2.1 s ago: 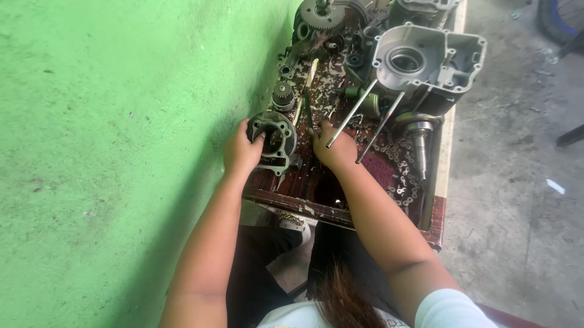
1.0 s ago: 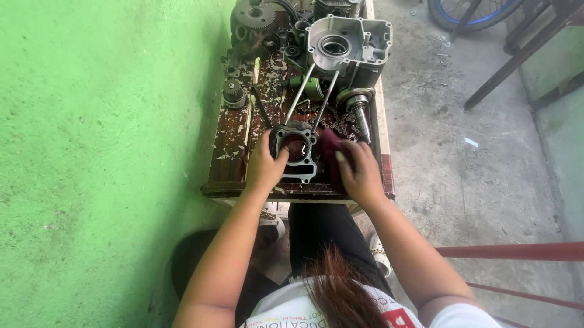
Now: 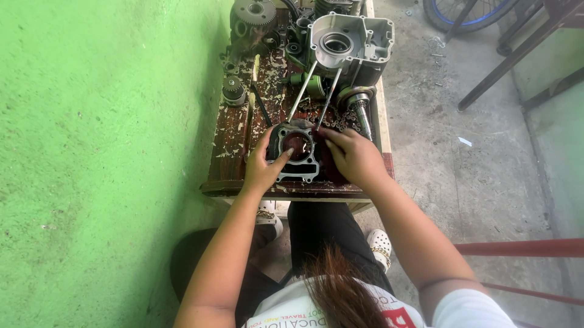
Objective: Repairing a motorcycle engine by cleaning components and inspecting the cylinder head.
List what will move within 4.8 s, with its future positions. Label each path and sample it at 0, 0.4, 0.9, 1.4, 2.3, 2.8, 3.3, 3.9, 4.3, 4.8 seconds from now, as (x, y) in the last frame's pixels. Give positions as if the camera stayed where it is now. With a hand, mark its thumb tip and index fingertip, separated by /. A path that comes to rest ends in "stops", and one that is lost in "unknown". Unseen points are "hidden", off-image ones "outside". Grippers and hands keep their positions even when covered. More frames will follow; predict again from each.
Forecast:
finned metal cylinder block: (296, 150) (295, 149) (295, 150) (292, 149) (294, 151) (287, 152) (278, 159) (273, 157) (275, 161) (281, 159)
maroon cloth: (328, 158) (329, 164) (330, 168) (322, 169) (372, 132) (469, 111) (321, 168) (338, 177) (335, 180) (333, 182)
left hand: (293, 150)/(277, 128) (292, 148)/(275, 126) (291, 147)/(272, 125) (267, 136)/(273, 124) (290, 152)/(276, 128) (273, 153)/(265, 127) (278, 154)/(271, 138) (279, 153)/(273, 130) (275, 148)/(271, 132) (269, 145)/(273, 131)
right hand: (328, 145)/(325, 133) (330, 171)/(321, 163) (324, 181)/(315, 164) (289, 186)/(283, 172) (412, 127)/(401, 121) (516, 115)/(513, 100) (278, 149)/(271, 143) (290, 152)/(285, 141) (293, 153)/(285, 135) (300, 149)/(296, 136)

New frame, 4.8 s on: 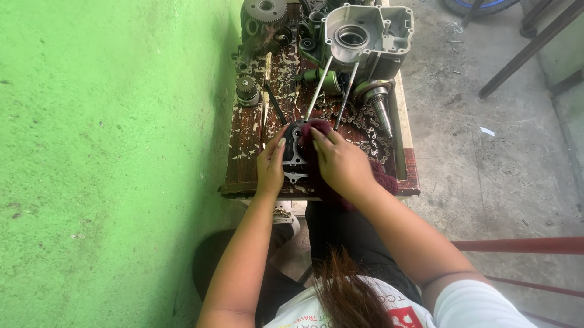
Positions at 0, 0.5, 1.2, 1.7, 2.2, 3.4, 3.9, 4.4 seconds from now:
finned metal cylinder block: (297, 155) (309, 146) (297, 153) (305, 151) (310, 150) (308, 149) (308, 150) (304, 146)
maroon cloth: (351, 178) (353, 186) (358, 185) (342, 187) (360, 186) (355, 195) (354, 185) (353, 184)
left hand: (286, 141)/(289, 127) (278, 140)/(287, 125) (279, 142)/(286, 127) (297, 149)/(287, 128) (276, 142)/(289, 128) (295, 148)/(285, 130) (294, 146)/(284, 129) (313, 160)/(300, 143)
right hand: (318, 145)/(313, 131) (309, 176)/(304, 172) (307, 150)/(298, 136) (331, 152)/(329, 138) (306, 181)/(296, 166) (313, 180)/(302, 169) (357, 154)/(352, 144) (357, 149)/(354, 143)

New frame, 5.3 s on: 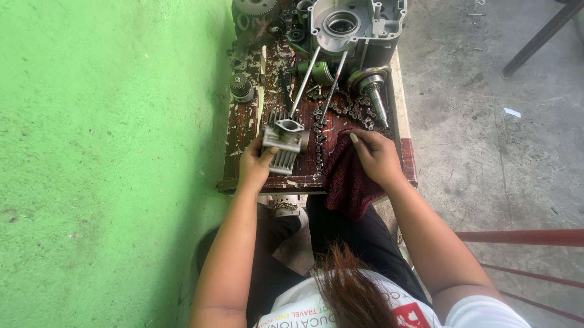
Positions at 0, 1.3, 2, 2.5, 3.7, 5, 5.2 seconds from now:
finned metal cylinder block: (285, 144) (284, 148) (274, 145) (271, 148) (277, 147) (274, 140) (274, 140)
maroon cloth: (350, 178) (323, 177) (331, 175) (318, 168) (326, 173) stops
left hand: (284, 147)/(278, 143) (291, 152)/(284, 142) (287, 160)/(272, 147) (290, 161)/(275, 151) (285, 160)/(269, 154) (284, 152)/(267, 146) (284, 152)/(268, 146)
right hand: (354, 138)/(351, 132) (313, 152)/(308, 140) (298, 140)/(301, 118) (304, 127)/(307, 133) (309, 145)/(310, 130) (296, 157)/(303, 135) (298, 167)/(297, 142)

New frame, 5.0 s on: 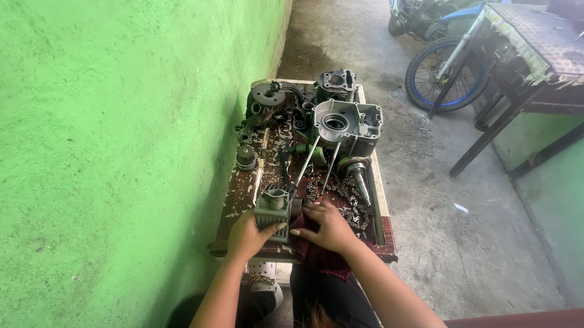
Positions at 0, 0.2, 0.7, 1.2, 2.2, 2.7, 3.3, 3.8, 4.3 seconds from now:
finned metal cylinder block: (276, 212) (276, 213) (274, 213) (273, 211) (282, 212) (282, 217) (253, 205) (246, 183) (247, 185)
maroon cloth: (324, 251) (323, 251) (324, 239) (319, 248) (322, 249) (334, 235) (331, 230) (331, 228) (334, 226)
left hand: (284, 225)/(268, 218) (284, 225)/(269, 218) (285, 226)/(267, 215) (280, 219)/(264, 209) (284, 221)/(266, 214) (284, 224)/(268, 219) (258, 219)/(243, 209) (244, 205)/(245, 188) (238, 206)/(243, 182)
right hand: (294, 231)/(302, 211) (294, 241)/(294, 218) (313, 209)/(306, 216) (306, 232)/(293, 221) (313, 226)/(316, 219) (340, 212)/(333, 202) (340, 206)/(336, 195) (339, 204)/(337, 195) (345, 196)/(341, 192)

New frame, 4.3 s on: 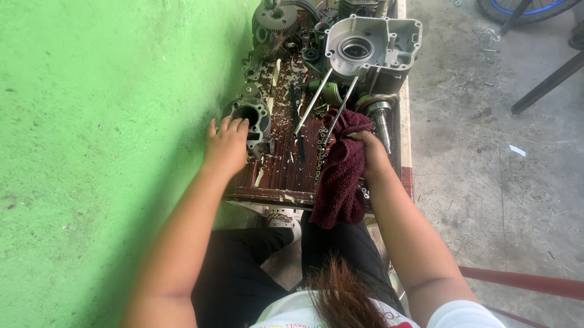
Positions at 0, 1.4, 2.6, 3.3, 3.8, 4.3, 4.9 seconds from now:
maroon cloth: (342, 170) (352, 157) stops
cylinder head with attached hose: (363, 7) (375, 11) (379, 8) outside outside (263, 190) (320, 178)
left hand: (240, 147)/(244, 123) (288, 179)/(290, 166) (284, 178)/(287, 168) (286, 176)/(288, 166) (285, 169)/(269, 149) (221, 218)/(162, 229) (275, 181)/(265, 178)
right hand: (354, 139)/(351, 134) (397, 13)/(401, 27) (405, 14)/(405, 24) (401, 4)/(393, 7) outside (292, 195)/(293, 201) (343, 183)/(342, 183)

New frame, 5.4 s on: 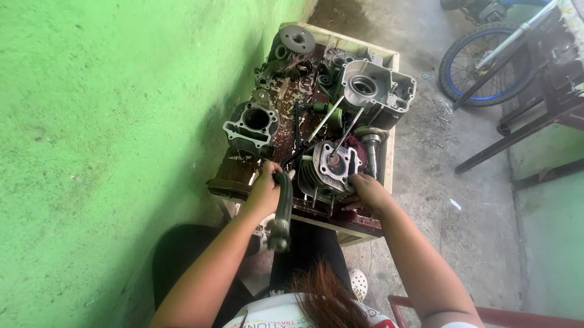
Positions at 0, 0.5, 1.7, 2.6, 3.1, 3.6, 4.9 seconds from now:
finned metal cylinder block: (252, 128) (252, 128) (247, 133) (296, 68) (296, 70) (301, 89) hidden
cylinder head with attached hose: (328, 170) (316, 177) (319, 181) (314, 178) (321, 176) (334, 167) (303, 150)
left hand: (294, 177)/(282, 174) (275, 157)/(235, 115) (266, 160)/(239, 123) (307, 90)/(291, 59) (308, 93)/(287, 57) (271, 182)/(274, 133) (263, 119)/(258, 117)
right hand: (347, 176)/(345, 175) (337, 181)/(342, 177) (339, 186)/(344, 179) (335, 183)/(340, 178) (341, 177)/(348, 178) (350, 170)/(354, 169) (328, 159)/(333, 163)

